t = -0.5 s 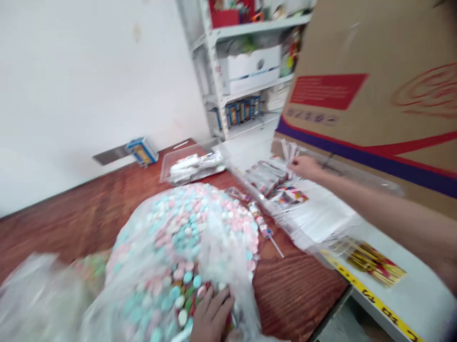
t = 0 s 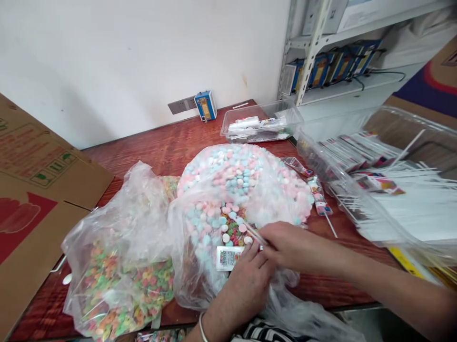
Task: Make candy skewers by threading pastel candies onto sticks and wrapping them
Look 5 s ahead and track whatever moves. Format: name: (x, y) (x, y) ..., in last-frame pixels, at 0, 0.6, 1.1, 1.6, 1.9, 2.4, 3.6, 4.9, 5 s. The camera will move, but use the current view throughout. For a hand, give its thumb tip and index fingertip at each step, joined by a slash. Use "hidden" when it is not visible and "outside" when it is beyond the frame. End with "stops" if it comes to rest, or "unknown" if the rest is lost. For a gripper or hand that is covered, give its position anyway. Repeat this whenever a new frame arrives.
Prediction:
bunch of white sticks: (256, 235) (253, 244) stops
white skewer stick: hidden hidden hidden (239, 240) (239, 239) (242, 224) (263, 213) (257, 218) (256, 218)
clear plastic bag of pastel marshmallows: (239, 214) (240, 208) (247, 200) stops
left hand: (270, 277)/(283, 256) (235, 199)/(237, 199) (237, 190)/(240, 188) (220, 209)/(223, 205) (218, 214)/(220, 211) (232, 215)/(232, 212) (232, 204)/(237, 199) (245, 206)/(242, 198) (245, 207)/(242, 199)
right hand: (267, 246)/(269, 253) (280, 202)/(293, 189) (258, 216)/(252, 216) (249, 240)/(250, 244) (252, 240)/(251, 245) (257, 233)/(256, 239) (273, 222)/(269, 222) (267, 229)/(253, 219) (267, 228)/(253, 219)

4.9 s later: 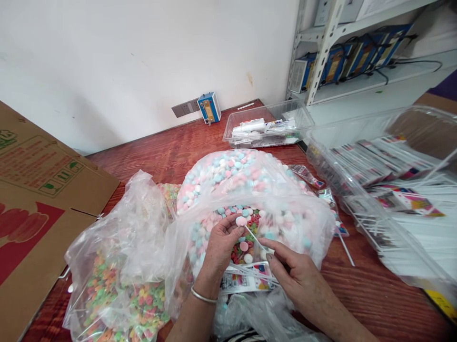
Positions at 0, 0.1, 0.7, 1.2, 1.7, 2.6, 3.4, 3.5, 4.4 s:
white skewer stick: (258, 240) (258, 241) (258, 244) (262, 235) (263, 239) (263, 240) (250, 265) (247, 269) (253, 270)
pink and blue marshmallow: (241, 221) (241, 222) (246, 227) (263, 236) (263, 239) (263, 239) (251, 265) (248, 270) (253, 271)
left hand: (245, 226)/(242, 214) (245, 226)/(243, 215) (251, 229)/(250, 222) (246, 246)/(249, 226) (246, 226)/(249, 223) (233, 223)/(238, 219) (225, 255)/(225, 253) (228, 251)/(228, 250) (236, 255)/(237, 252)
right hand: (269, 255)/(255, 240) (269, 254)/(254, 240) (263, 250)/(250, 239) (265, 239)/(267, 247) (265, 243)/(268, 249) (265, 245)/(270, 252) (256, 269)/(259, 277) (254, 275)/(259, 284) (262, 279)/(262, 286)

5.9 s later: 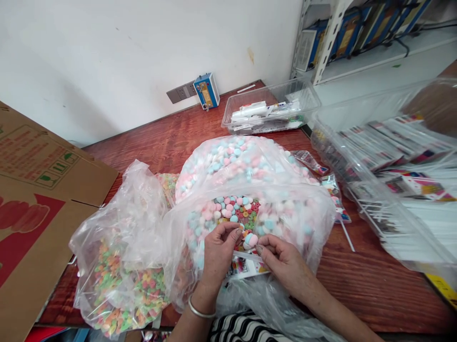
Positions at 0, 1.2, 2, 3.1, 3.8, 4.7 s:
white skewer stick: (251, 241) (266, 228) (270, 223) (270, 217) (258, 233) (260, 230)
pink and blue marshmallow: (251, 241) (266, 228) (270, 223) (266, 208) (259, 235) (260, 230)
orange gummy ring: (245, 234) (261, 222) (266, 217) (262, 201) (254, 228) (256, 224)
blue, white and pink marshmallow: hidden hidden hidden (256, 219) (240, 210) (252, 217)
left hand: (242, 229)/(240, 227) (239, 199)/(242, 198) (247, 201)/(247, 200) (263, 224)/(263, 210) (243, 211)/(241, 203) (252, 221)/(256, 211)
right hand: (256, 248)/(257, 255) (268, 233)/(265, 243) (274, 230)/(269, 238) (262, 220)/(258, 217) (262, 243)/(258, 256) (260, 237)/(256, 244)

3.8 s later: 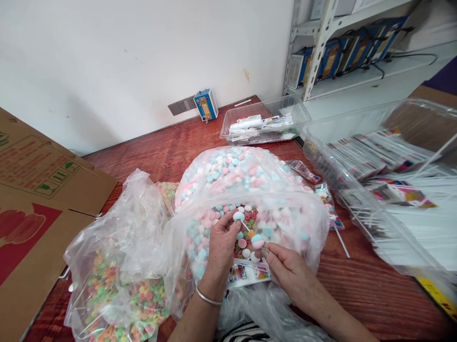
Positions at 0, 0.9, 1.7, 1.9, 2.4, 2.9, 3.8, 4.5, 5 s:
white skewer stick: (256, 240) (258, 238) (267, 232) (268, 233) (267, 234) (266, 236) (250, 252) (253, 246) (251, 245)
pink and blue marshmallow: (258, 242) (258, 238) (267, 232) (268, 233) (267, 234) (266, 236) (250, 252) (253, 246) (251, 245)
orange gummy ring: (252, 235) (254, 231) (263, 225) (264, 227) (263, 229) (261, 230) (245, 247) (248, 240) (246, 239)
blue, white and pink marshmallow: (239, 218) (250, 224) (260, 219) (260, 221) (259, 224) (256, 225) (240, 242) (243, 235) (241, 234)
left hand: (241, 218)/(240, 210) (250, 229)/(254, 219) (234, 220)/(240, 219) (239, 217)/(242, 219) (222, 223)/(225, 226) (218, 233)/(223, 232) (228, 235)/(229, 233) (216, 226)/(220, 221) (225, 224)/(226, 222)
right hand: (261, 250)/(257, 263) (258, 243)/(254, 252) (269, 240)/(270, 252) (270, 241)/(273, 255) (270, 242)/(273, 256) (269, 245)/(272, 258) (259, 259)/(265, 275) (258, 253)/(261, 268) (255, 252)/(259, 266)

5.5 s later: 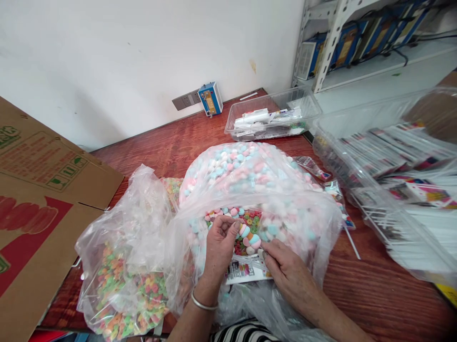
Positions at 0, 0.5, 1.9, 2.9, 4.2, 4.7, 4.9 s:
white skewer stick: (255, 241) (259, 242) (264, 235) (268, 228) (259, 250) (257, 245) (254, 247)
pink and blue marshmallow: (255, 241) (259, 241) (264, 235) (268, 228) (260, 250) (257, 245) (255, 247)
orange gummy ring: (250, 236) (255, 237) (260, 230) (264, 222) (256, 243) (254, 239) (251, 241)
blue, white and pink marshmallow: (244, 231) (252, 233) (257, 224) (261, 216) (252, 238) (249, 234) (247, 236)
yellow gummy ring: (236, 223) (246, 229) (252, 220) (257, 210) (247, 233) (245, 229) (244, 230)
pink, white and blue marshmallow: hidden hidden hidden (254, 238) (241, 227) stops
left hand: (238, 223)/(237, 221) (246, 224)/(252, 226) (233, 234)/(236, 234) (259, 241)/(255, 233) (243, 234)/(243, 225) (239, 229)/(233, 214) (241, 228)/(242, 219)
right hand: (265, 253)/(257, 257) (266, 252)/(264, 264) (268, 243)/(269, 256) (267, 239)/(263, 244) (262, 259)/(260, 272) (260, 254)/(260, 267) (258, 255)/(258, 270)

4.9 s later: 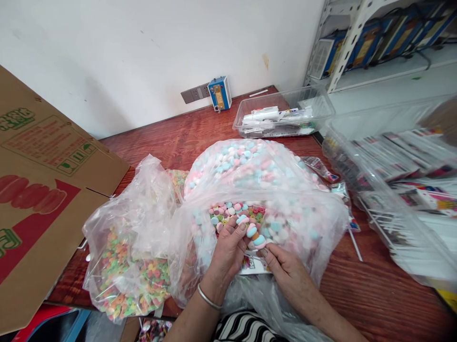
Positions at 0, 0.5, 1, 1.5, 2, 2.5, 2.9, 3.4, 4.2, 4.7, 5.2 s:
white skewer stick: (258, 241) (256, 243) (258, 241) (257, 245) (259, 248) (260, 243) (258, 243) (262, 241) (272, 230) hidden hidden
pink and blue marshmallow: (258, 241) (257, 243) (258, 241) (258, 244) (260, 247) (260, 242) (259, 242) (264, 240) (271, 226) (265, 227) (265, 227)
blue, white and pink marshmallow: (251, 230) (248, 232) (249, 230) (248, 231) (251, 234) (251, 230) (249, 232) (251, 233) (261, 219) (255, 223) (255, 223)
clear printed candy wrapper: (252, 264) (252, 264) (252, 264) (252, 264) (252, 264) (252, 264) (252, 264) (252, 264) (252, 264) (261, 260) (260, 266)
left hand: (246, 222)/(247, 213) (241, 219)/(239, 207) (241, 218)/(243, 211) (238, 219)/(236, 211) (242, 224)/(240, 213) (232, 221)/(239, 209) (236, 220)/(237, 216) (240, 222)/(239, 209) (251, 255)/(253, 255) (252, 258)/(252, 259) (247, 254)/(248, 258)
right hand: (261, 249)/(260, 263) (262, 253)/(260, 267) (265, 250)/(258, 258) (267, 252)/(263, 266) (267, 263)/(264, 274) (268, 255)/(262, 262) (269, 259)/(260, 254) (273, 255)/(267, 247) (285, 247)/(280, 240) (282, 257)/(277, 250) (282, 249)/(277, 250)

